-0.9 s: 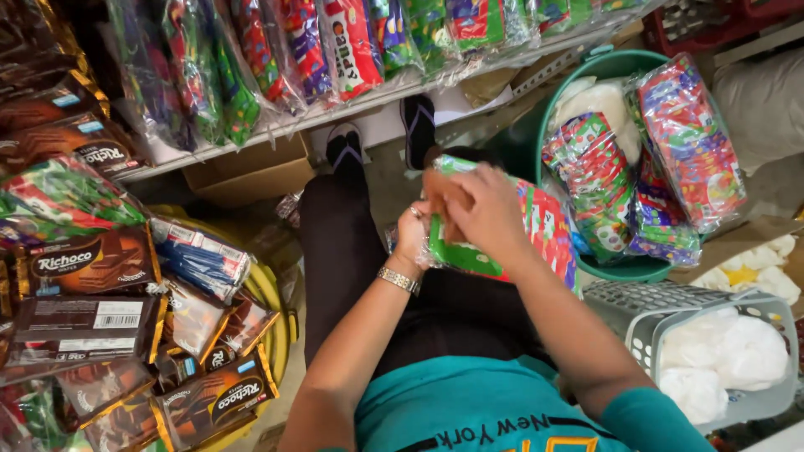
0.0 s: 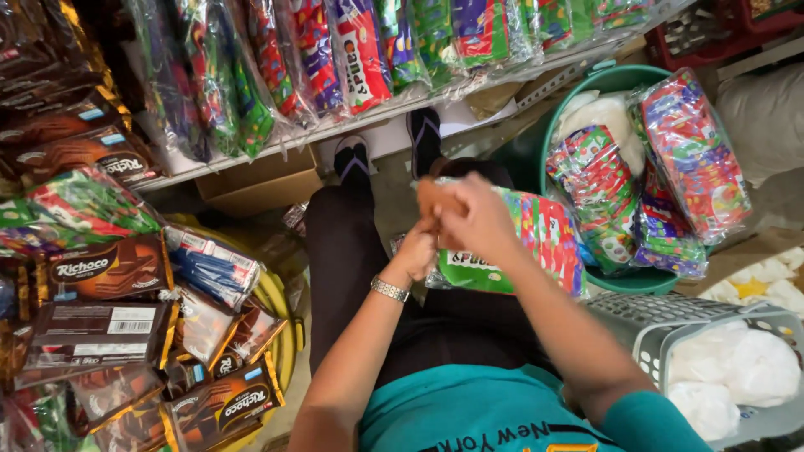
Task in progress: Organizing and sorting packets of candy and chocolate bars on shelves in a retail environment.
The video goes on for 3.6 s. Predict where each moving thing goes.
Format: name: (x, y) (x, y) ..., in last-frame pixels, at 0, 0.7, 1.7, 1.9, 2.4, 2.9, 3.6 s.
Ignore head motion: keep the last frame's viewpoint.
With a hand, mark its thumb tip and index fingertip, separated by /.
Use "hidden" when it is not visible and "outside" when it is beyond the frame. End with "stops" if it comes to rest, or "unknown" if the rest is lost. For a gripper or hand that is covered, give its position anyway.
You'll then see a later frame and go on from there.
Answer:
colorful plastic-wrapped candy pack: (505, 241) (504, 235) (492, 237) (511, 241) (507, 249) (560, 245) (525, 261)
orange-brown wiping cloth: (438, 202) (472, 255) (532, 209) (474, 205) (584, 195) (547, 256) (587, 264)
left hand: (436, 243)/(440, 208) (434, 237)/(439, 177) (441, 216)/(442, 190) (463, 225)/(457, 208) (476, 241)/(471, 214) (475, 274)/(513, 257) (458, 320)/(502, 318)
right hand: (442, 210)/(445, 190) (468, 255)/(477, 239) (537, 203)/(540, 188) (476, 208)/(488, 189) (595, 193)/(601, 178) (563, 283)/(550, 229) (588, 282)/(593, 253)

